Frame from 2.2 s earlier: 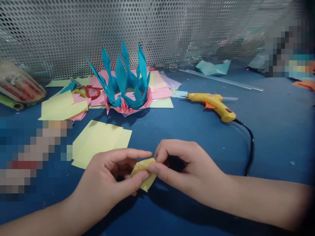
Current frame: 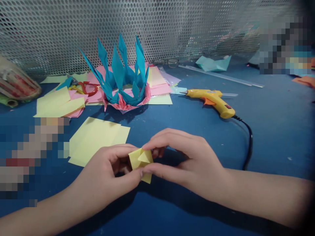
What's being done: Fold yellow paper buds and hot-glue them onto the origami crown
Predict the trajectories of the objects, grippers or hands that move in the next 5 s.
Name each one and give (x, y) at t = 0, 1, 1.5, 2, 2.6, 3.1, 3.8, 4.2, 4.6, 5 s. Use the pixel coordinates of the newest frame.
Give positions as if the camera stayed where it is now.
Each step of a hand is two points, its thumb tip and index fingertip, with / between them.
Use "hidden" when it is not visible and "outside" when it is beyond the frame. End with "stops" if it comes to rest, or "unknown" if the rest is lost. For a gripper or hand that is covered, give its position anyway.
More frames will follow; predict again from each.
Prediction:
small folded yellow paper bud: (142, 163) (144, 167) (147, 168) (146, 174) (141, 173) (139, 170) (138, 174) (140, 162) (142, 155) (142, 157)
left hand: (148, 170)/(152, 170) (149, 168)/(146, 178) (149, 174)/(147, 179) (148, 179)/(144, 197) (146, 179)/(143, 192) (151, 190)/(141, 187) (148, 171)/(135, 190) (150, 167)/(149, 166) (148, 161)/(148, 161) (148, 161)/(149, 166)
right hand: (144, 164)/(144, 154) (154, 160)/(151, 160) (159, 166)/(162, 172) (152, 167)/(159, 176) (152, 171)/(147, 175) (155, 168)/(148, 174) (142, 166)/(149, 171) (146, 153)/(151, 159) (148, 147)/(150, 154) (146, 154)/(151, 162)

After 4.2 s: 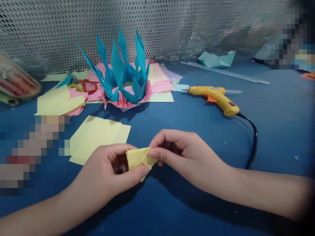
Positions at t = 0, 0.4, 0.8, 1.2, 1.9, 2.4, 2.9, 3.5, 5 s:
small folded yellow paper bud: (141, 161) (143, 153) (142, 156) (142, 159) (143, 158) (140, 155) (141, 155) (140, 159) (138, 174)
left hand: (151, 165)/(150, 164) (149, 160)/(149, 160) (149, 160)/(149, 165) (153, 155)/(145, 159) (135, 140)/(145, 139) (140, 146)/(138, 123) (143, 148)/(142, 130) (142, 150)/(141, 141) (146, 174)/(134, 167)
right hand: (147, 151)/(151, 157) (149, 146)/(150, 153) (147, 153)/(151, 161) (146, 157)/(153, 165) (163, 155)/(158, 165) (156, 152)/(152, 164) (157, 148)/(153, 165) (154, 154)/(153, 169) (146, 182)/(150, 161)

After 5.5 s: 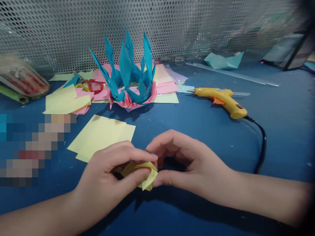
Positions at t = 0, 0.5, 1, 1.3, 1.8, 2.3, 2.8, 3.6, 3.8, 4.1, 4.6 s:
small folded yellow paper bud: (145, 174) (145, 178) (141, 173) (140, 168) (143, 154) (144, 159) (143, 162) (145, 159) (142, 161) (142, 162) (149, 158)
left hand: (147, 167)/(159, 162) (136, 162)/(152, 172) (158, 187)/(152, 143) (154, 166)/(148, 136) (149, 153)/(144, 144) (152, 162)/(150, 142) (147, 154)/(148, 141) (151, 161)/(148, 131) (151, 163)/(150, 133) (153, 164)/(154, 137) (156, 172)/(153, 172)
right hand: (151, 183)/(149, 155) (151, 176)/(144, 148) (151, 174)/(145, 147) (149, 173)/(144, 147) (147, 160)/(145, 149) (147, 160)/(155, 168) (147, 163)/(156, 173) (147, 162)/(159, 170) (149, 160)/(160, 173) (147, 160)/(162, 171) (152, 156)/(151, 150)

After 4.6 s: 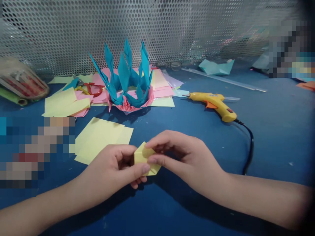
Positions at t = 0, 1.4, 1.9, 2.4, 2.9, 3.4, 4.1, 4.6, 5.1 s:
small folded yellow paper bud: (146, 159) (146, 167) (145, 167) (147, 175) (147, 182) (148, 186) (151, 188) (141, 173) (138, 148)
left hand: (152, 172)/(149, 172) (159, 173)/(155, 175) (151, 171)/(148, 178) (150, 177)/(141, 189) (150, 186)/(149, 189) (147, 195)/(145, 192) (156, 182)/(153, 187) (150, 170)/(135, 175) (147, 154)/(145, 154)
right hand: (148, 157)/(148, 151) (146, 163)/(147, 162) (153, 156)/(140, 146) (153, 165)/(152, 171) (152, 171)/(147, 174) (153, 178)/(145, 183) (159, 184)/(143, 177) (145, 169)/(141, 158) (146, 154)/(142, 140)

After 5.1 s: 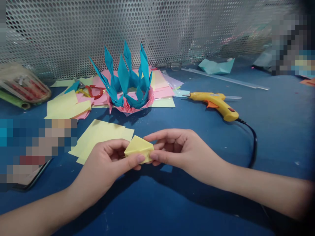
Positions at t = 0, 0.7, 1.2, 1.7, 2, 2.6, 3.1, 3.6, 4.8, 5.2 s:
small folded yellow paper bud: (139, 149) (143, 161) (144, 156) (139, 147) (142, 150) (139, 157) (140, 158) (140, 159) (148, 148) (149, 149)
left hand: (148, 156)/(146, 155) (148, 158)/(143, 170) (148, 153)/(142, 167) (143, 146)/(144, 149) (147, 150)/(150, 156) (150, 156)/(149, 163) (151, 161)/(149, 167) (149, 158)/(149, 167) (140, 157)/(143, 133) (135, 156)/(147, 147)
right hand: (147, 156)/(142, 142) (145, 171)/(155, 166) (146, 170)/(150, 161) (149, 153)/(148, 152) (148, 158)/(148, 153) (150, 160)/(151, 164) (152, 159)/(154, 163) (149, 162)/(143, 148) (148, 152)/(141, 160) (148, 161)/(140, 155)

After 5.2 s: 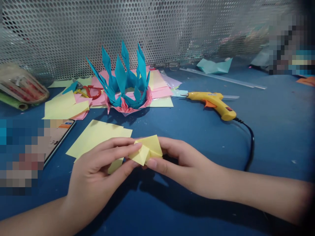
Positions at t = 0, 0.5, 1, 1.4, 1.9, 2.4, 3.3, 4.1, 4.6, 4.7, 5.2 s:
small folded yellow paper bud: (146, 149) (147, 156) (149, 161) (153, 162) (155, 163) (154, 169) (142, 148) (143, 150) (146, 158) stops
left hand: (132, 157)/(144, 148) (139, 160)/(144, 161) (139, 160)/(141, 148) (142, 158)/(143, 159) (140, 164)/(143, 161) (145, 171)/(151, 165) (136, 151)/(140, 148) (142, 155)/(147, 151) (137, 165)/(147, 165) (136, 164)/(146, 167) (138, 163)/(150, 156)
right hand: (145, 161)/(137, 155) (148, 161)/(142, 161) (149, 158)/(150, 163) (151, 162)/(158, 163) (152, 165)/(147, 156) (147, 168)/(139, 154) (148, 159)/(142, 155) (149, 157)/(147, 161) (150, 165)/(156, 161) (149, 164)/(156, 157) (145, 150)/(146, 150)

